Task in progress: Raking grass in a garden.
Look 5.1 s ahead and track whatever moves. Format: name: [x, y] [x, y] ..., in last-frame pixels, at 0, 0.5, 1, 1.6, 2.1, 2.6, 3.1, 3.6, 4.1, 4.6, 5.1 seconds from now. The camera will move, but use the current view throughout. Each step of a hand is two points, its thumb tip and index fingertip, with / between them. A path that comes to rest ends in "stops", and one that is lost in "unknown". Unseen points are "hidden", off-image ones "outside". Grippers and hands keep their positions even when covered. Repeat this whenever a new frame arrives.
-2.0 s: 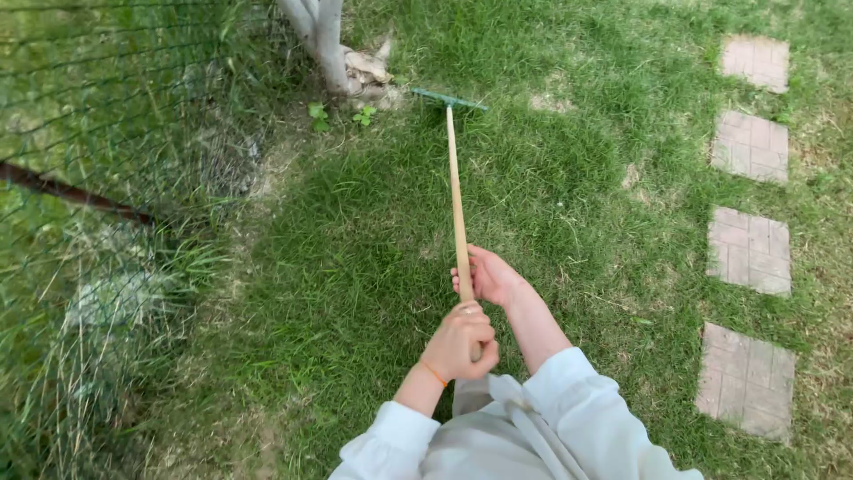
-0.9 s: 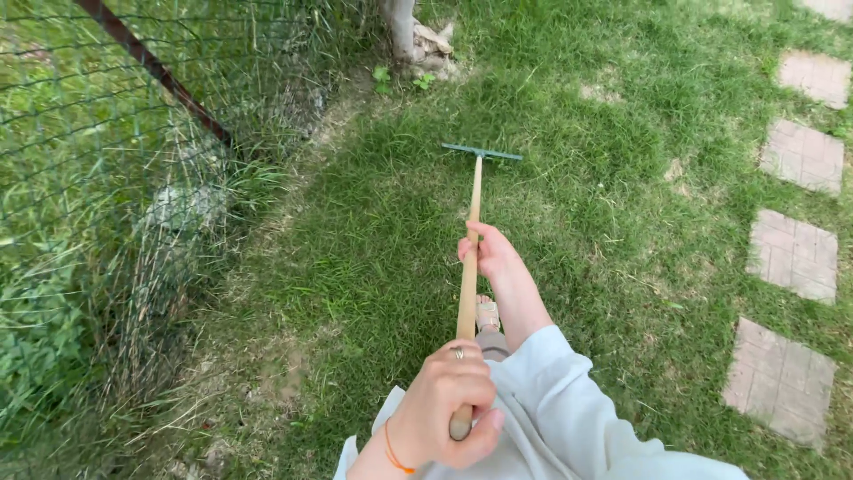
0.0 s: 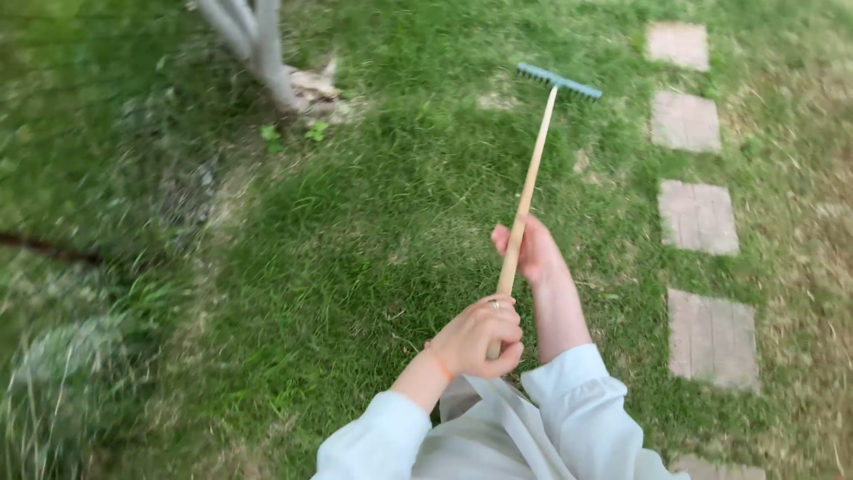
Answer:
wooden-handled rake with green head: [530, 180] [538, 225] [483, 300] [405, 355] [360, 229] [353, 200] [359, 256] [333, 365] [307, 409] [368, 236] [386, 201]
left hand: [517, 349]/[497, 350] [530, 381]/[508, 378] outside outside [376, 477]/[353, 473] [408, 335]/[391, 343] [410, 436]/[390, 446] outside outside outside [425, 342]/[408, 349]
right hand: [522, 212]/[514, 220] [528, 252]/[507, 265] [480, 291]/[470, 302] [427, 295]/[427, 314] [384, 198]/[377, 220] [378, 236]/[378, 246] [378, 283]/[377, 288] [357, 345]/[356, 353] [329, 378]/[337, 376] [376, 245]/[379, 249] [393, 244]/[395, 248]

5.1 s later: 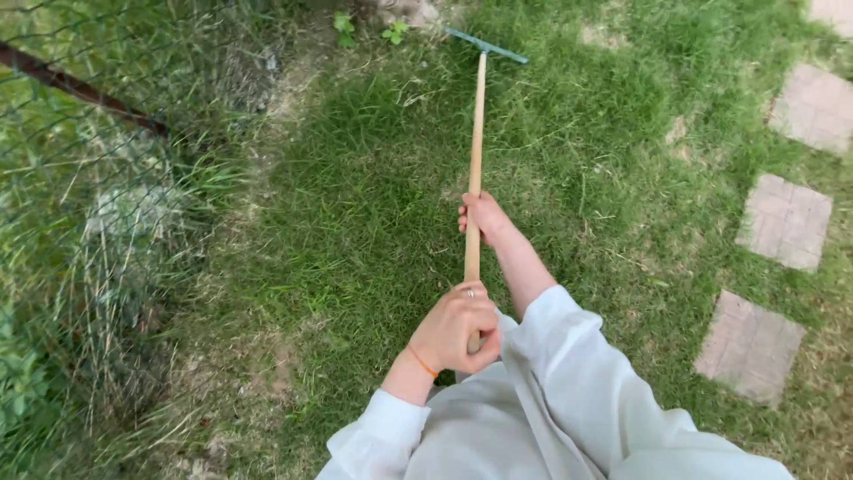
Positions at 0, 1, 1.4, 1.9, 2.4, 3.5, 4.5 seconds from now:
wooden-handled rake with green head: [477, 151] [409, 300] [346, 378] [391, 274] [471, 111] [454, 214] [339, 399]
left hand: [494, 338]/[474, 341] outside outside outside [488, 278]/[478, 284] [472, 473]/[444, 469] outside
right hand: [464, 194]/[465, 198] [409, 271]/[408, 277] [370, 300]/[381, 311] [402, 238]/[405, 256] [462, 145]/[462, 155] [447, 236]/[447, 239] [362, 327]/[375, 336]

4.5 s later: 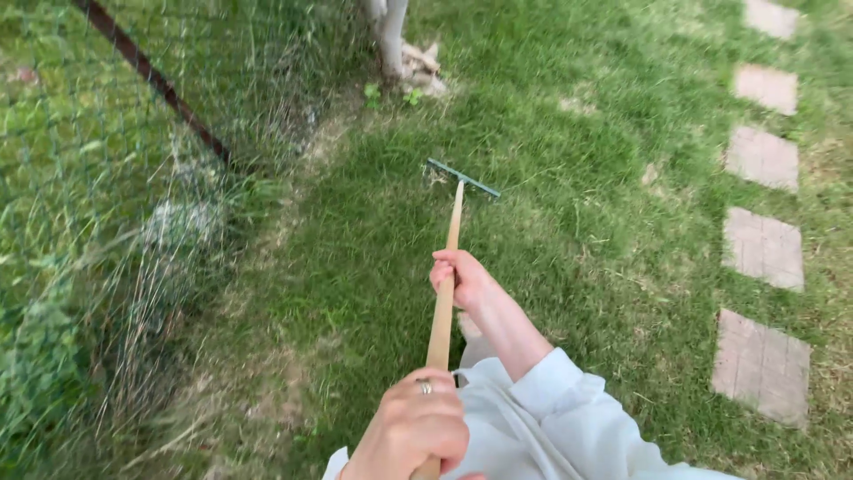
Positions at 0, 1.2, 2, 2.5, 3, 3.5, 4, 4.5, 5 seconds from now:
wooden-handled rake with green head: [452, 244] outside [544, 91] [511, 161] [497, 188] [580, 77] outside [591, 26] [555, 98]
left hand: [482, 470]/[429, 456] [603, 64]/[592, 67] [566, 176]/[555, 177] [538, 269]/[521, 273] [537, 338]/[494, 326] [594, 257]/[590, 252] [606, 80]/[601, 77] [582, 111]/[579, 105] [543, 190]/[546, 185]
right hand: [435, 253]/[446, 261] [612, 46]/[581, 79] [539, 149]/[521, 159] [500, 201]/[489, 207] [481, 211]/[483, 216] [568, 102]/[558, 115] [625, 47]/[590, 61] [589, 99]/[569, 106] [539, 173]/[535, 181]

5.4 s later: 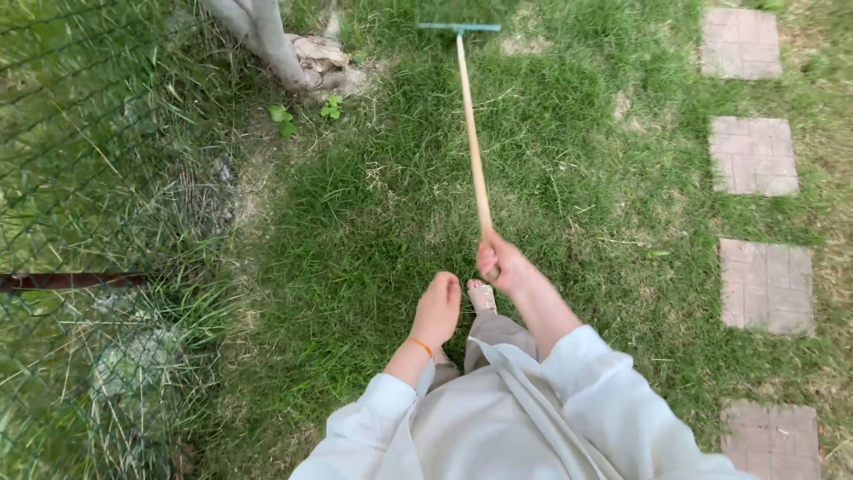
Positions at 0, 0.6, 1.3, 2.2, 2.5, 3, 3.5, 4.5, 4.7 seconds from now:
wooden-handled rake with green head: [473, 140] [470, 232] [475, 219] [480, 205] [484, 203] [483, 137] [489, 85] [456, 150] [451, 154]
left hand: [458, 289]/[458, 285] [477, 337]/[480, 356] [474, 336]/[481, 346] [487, 308]/[487, 292] [510, 313]/[491, 265] [520, 227]/[517, 208] [499, 199]/[498, 204] [504, 244]/[500, 250] [501, 262]/[496, 266]
right hand: [489, 229]/[485, 244] [482, 331]/[483, 357] [485, 333]/[470, 350] [488, 291]/[474, 301] [501, 266]/[507, 241] [477, 207]/[489, 202] [437, 184]/[461, 197] [485, 231]/[468, 234] [463, 221]/[458, 224]

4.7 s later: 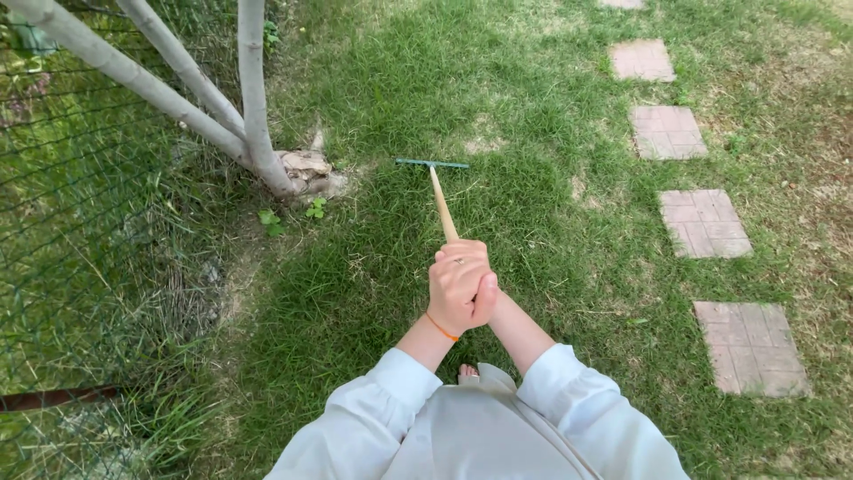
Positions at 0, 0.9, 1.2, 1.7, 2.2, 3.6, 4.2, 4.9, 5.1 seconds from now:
left hand: [491, 274]/[487, 281] [492, 290]/[489, 298] stops
right hand: [457, 264]/[453, 269] [452, 276]/[448, 268] [453, 282]/[450, 274] [453, 281]/[449, 273] [448, 281]/[450, 272] [444, 273]/[448, 281] [439, 263]/[457, 284] [440, 263]/[454, 287] [439, 266]/[447, 287]

